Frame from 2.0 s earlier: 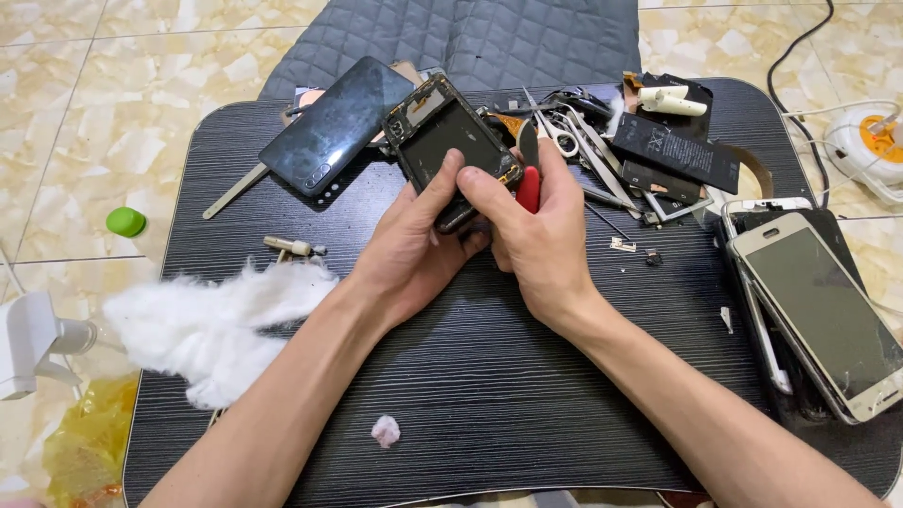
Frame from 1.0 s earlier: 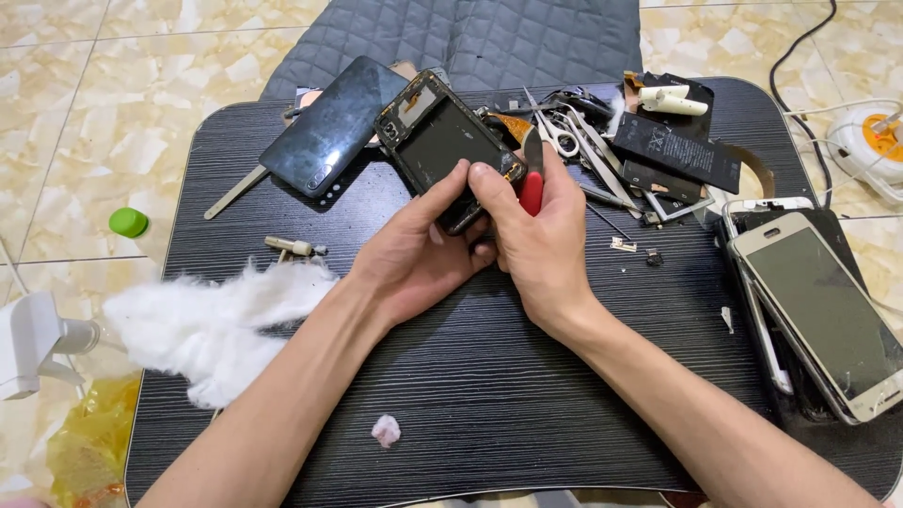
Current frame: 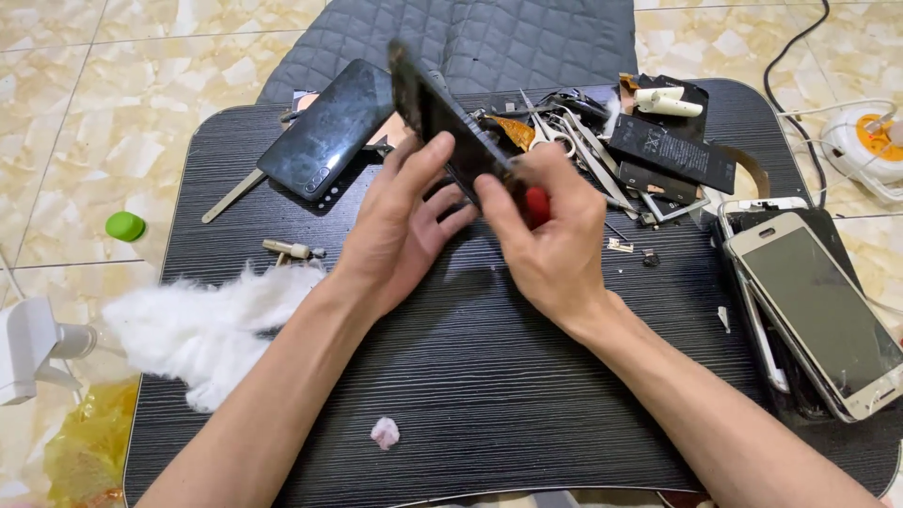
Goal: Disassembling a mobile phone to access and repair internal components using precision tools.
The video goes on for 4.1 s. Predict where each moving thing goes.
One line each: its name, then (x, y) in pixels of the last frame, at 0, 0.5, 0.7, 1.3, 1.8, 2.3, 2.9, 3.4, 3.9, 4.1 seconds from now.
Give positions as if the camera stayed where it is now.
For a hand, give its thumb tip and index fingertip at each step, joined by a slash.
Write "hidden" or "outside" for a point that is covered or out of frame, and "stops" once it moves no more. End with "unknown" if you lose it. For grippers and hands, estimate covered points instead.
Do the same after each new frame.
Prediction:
black opened phone body: (451, 130) (375, 138) (358, 146) (356, 145) (354, 152) (354, 150) (345, 153) (334, 160) stops
red-handled pry blade: (535, 200) (492, 226) (470, 233) (457, 237) (455, 238) (454, 240) (440, 243) (444, 237) stops
left hand: (450, 140)/(439, 131) (386, 126)/(401, 126) (355, 99)/(379, 134) (316, 107)/(374, 106) (315, 112)/(351, 111) (316, 114)/(359, 110) (305, 118)/(345, 110) (292, 132)/(337, 139) (303, 132)/(341, 149) (298, 140)/(338, 150)
right hand: (487, 180)/(503, 186) (461, 214)/(433, 174) (463, 231)/(429, 186) (453, 246)/(424, 203) (456, 242)/(421, 207) (451, 249)/(422, 215) (438, 246)/(410, 222) (441, 246)/(416, 210) (449, 240)/(427, 204) (445, 239)/(426, 200)

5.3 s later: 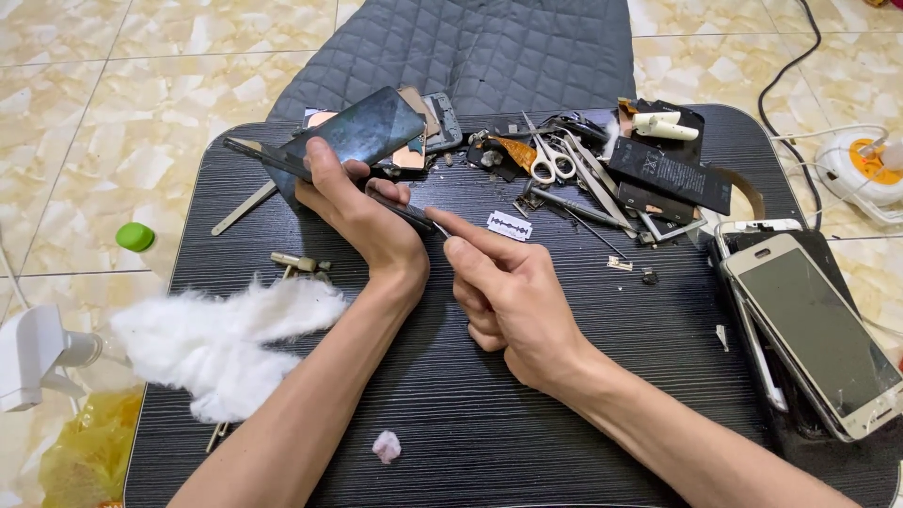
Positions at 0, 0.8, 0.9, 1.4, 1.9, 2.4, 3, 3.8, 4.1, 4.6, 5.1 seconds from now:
black opened phone body: (336, 181) (348, 171) (349, 173) (355, 175) (351, 184) (349, 184) (389, 140) (394, 140) (393, 142) (404, 144) (408, 143)
red-handled pry blade: (456, 243) (451, 246) (452, 247) (459, 252) (459, 251) (461, 241) (494, 207) (500, 207) (502, 206) (506, 211) (498, 209)
left hand: (310, 158)/(335, 161) (335, 151)/(363, 159) (335, 152)/(361, 161) (324, 144)/(359, 133) (311, 155)/(351, 146) (315, 155)/(349, 154) (438, 152)/(389, 113) (463, 180)/(418, 126) (461, 180)/(413, 125) (467, 180)/(425, 128) (482, 177)/(439, 148)
right hand: (452, 245)/(427, 211) (451, 246)/(418, 229) (450, 249)/(417, 229) (456, 258)/(416, 227) (457, 258)/(424, 230) (458, 248)/(428, 218) (492, 216)/(471, 180) (500, 215)/(479, 182) (501, 214)/(479, 182) (504, 220)/(483, 184) (508, 213)/(483, 185)

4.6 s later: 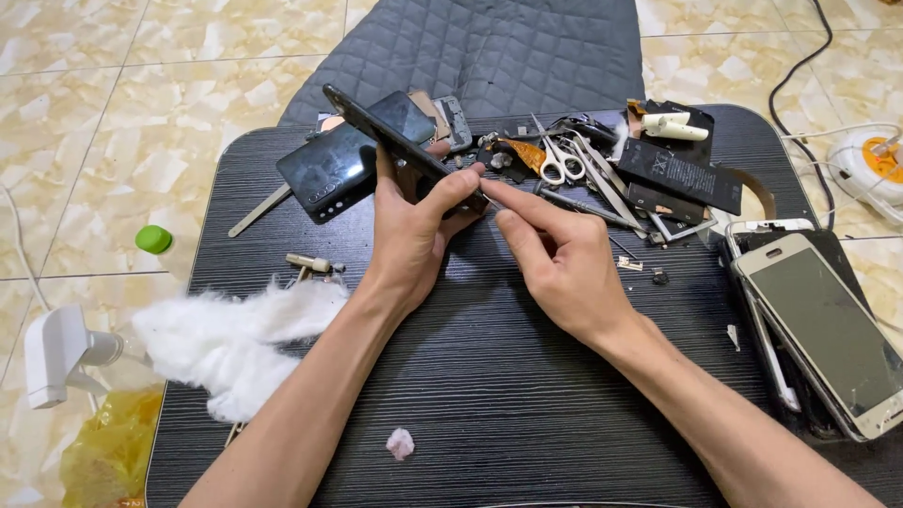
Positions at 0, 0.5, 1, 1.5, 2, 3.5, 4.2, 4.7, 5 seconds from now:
left hand: (468, 182)/(426, 131) (482, 179)/(440, 151) (483, 178)/(444, 153) (482, 169)/(451, 149) (478, 176)/(446, 151) (479, 190)/(436, 130) (481, 189)/(445, 135) stops

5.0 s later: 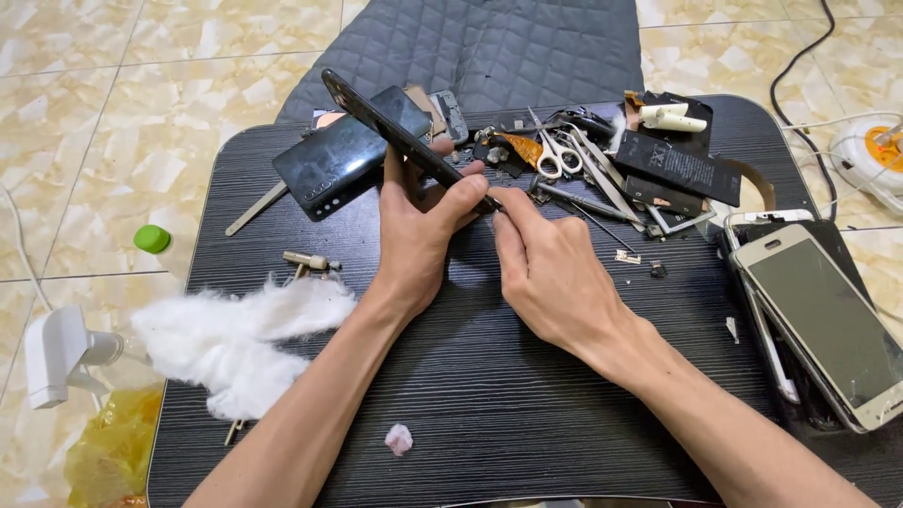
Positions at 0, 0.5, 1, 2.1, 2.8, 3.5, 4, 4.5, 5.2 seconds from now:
red-handled pry blade: (504, 212) (520, 219) (537, 222) (526, 231) (528, 244) (523, 247) (515, 241) (523, 239) (510, 228)
left hand: (478, 186)/(444, 140) (471, 179)/(448, 146) (469, 173)/(425, 148) (458, 154)/(418, 138) (463, 160)/(411, 132) (473, 165)/(404, 134) (472, 166)/(404, 133) (472, 164)/(405, 135) (472, 172)/(408, 140)
right hand: (503, 227)/(482, 201) (509, 224)/(508, 197) (508, 202)/(499, 205) (500, 213)/(490, 221) (502, 217)/(492, 225) (498, 216)/(491, 225) (502, 210)/(497, 222) stops

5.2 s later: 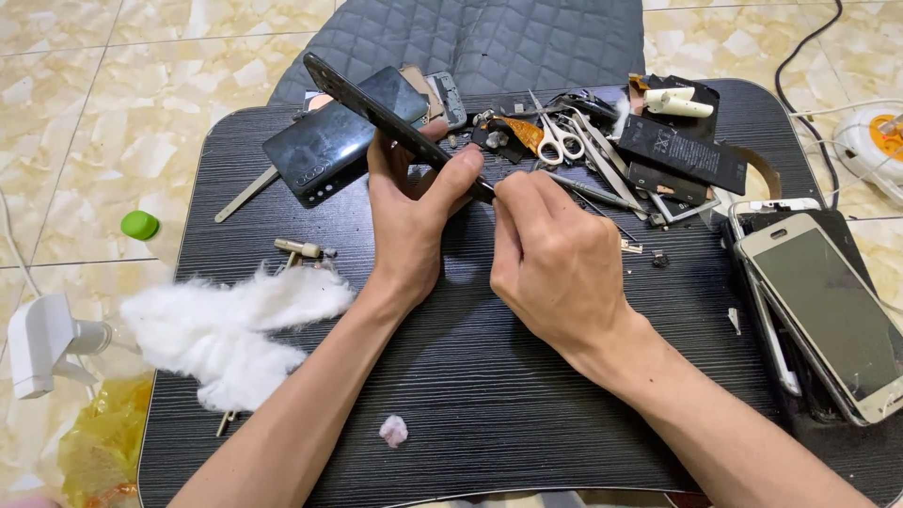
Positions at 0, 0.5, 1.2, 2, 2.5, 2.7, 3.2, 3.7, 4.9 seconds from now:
black opened phone body: (399, 127) (402, 127) (399, 135) (423, 130) (419, 133) (412, 135) (400, 128) (416, 143) (419, 149)
red-handled pry blade: (509, 216) (528, 223) (524, 229) (532, 206) (525, 201) (507, 204) (516, 194) (533, 226) (529, 233)
left hand: (471, 158)/(405, 125) (470, 156)/(407, 124) (434, 136)/(403, 125) (458, 155)/(434, 118) (460, 160)/(436, 123) (459, 164)/(428, 123) (468, 153)/(419, 141) (474, 151)/(398, 150) (454, 145)/(423, 142)
right hand: (502, 192)/(493, 203) (505, 188)/(497, 199) (500, 195)/(489, 204) (507, 190)/(503, 196) (498, 193)/(498, 198) (491, 198)/(494, 197) (506, 180)/(505, 181) (500, 207)/(501, 215) (495, 217)/(491, 223)

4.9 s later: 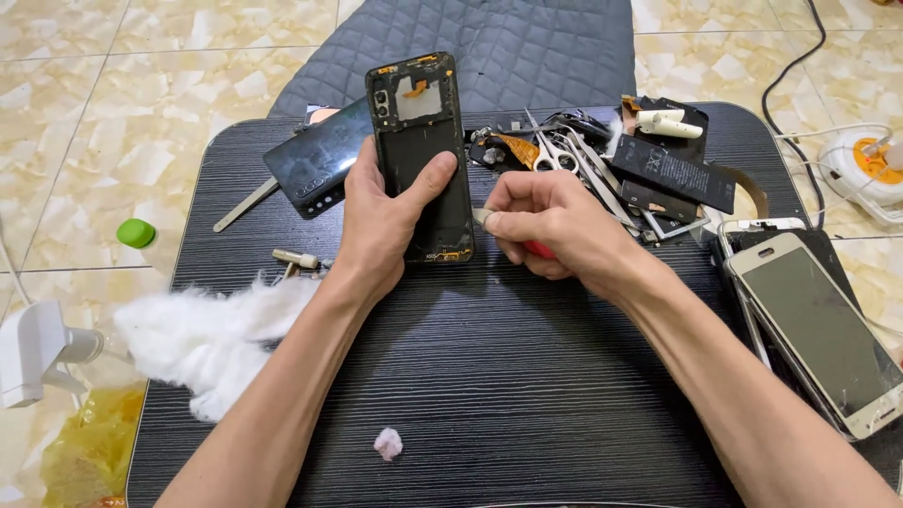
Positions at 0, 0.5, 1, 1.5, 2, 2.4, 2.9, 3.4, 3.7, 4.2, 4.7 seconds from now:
black opened phone body: (420, 158) (414, 153) (411, 139) (406, 141) (405, 131) (394, 134) (392, 132) (391, 131) (389, 131) (392, 129) (386, 137)
red-handled pry blade: (528, 241) (516, 225) (512, 226) (510, 219) (535, 218) (540, 204) (526, 221) (529, 229) (531, 231) (526, 234) (517, 241)
left hand: (455, 154)/(424, 151) (453, 161)/(413, 142) (474, 152)/(403, 128) (434, 129)/(428, 126) (463, 144)/(426, 123) (441, 148)/(406, 120) (436, 147)/(395, 121) (439, 149)/(395, 115) (438, 151)/(395, 117) (453, 162)/(404, 116) (440, 150)/(396, 130)
right hand: (494, 226)/(490, 231) (493, 213)/(487, 221) (485, 215)/(474, 216) (472, 218)/(462, 204) (490, 187)/(476, 170) (519, 193)/(513, 194) (495, 198)/(479, 190) (496, 201)/(478, 200) (497, 199)/(480, 201) (498, 208)/(477, 217) (504, 195)/(486, 198)

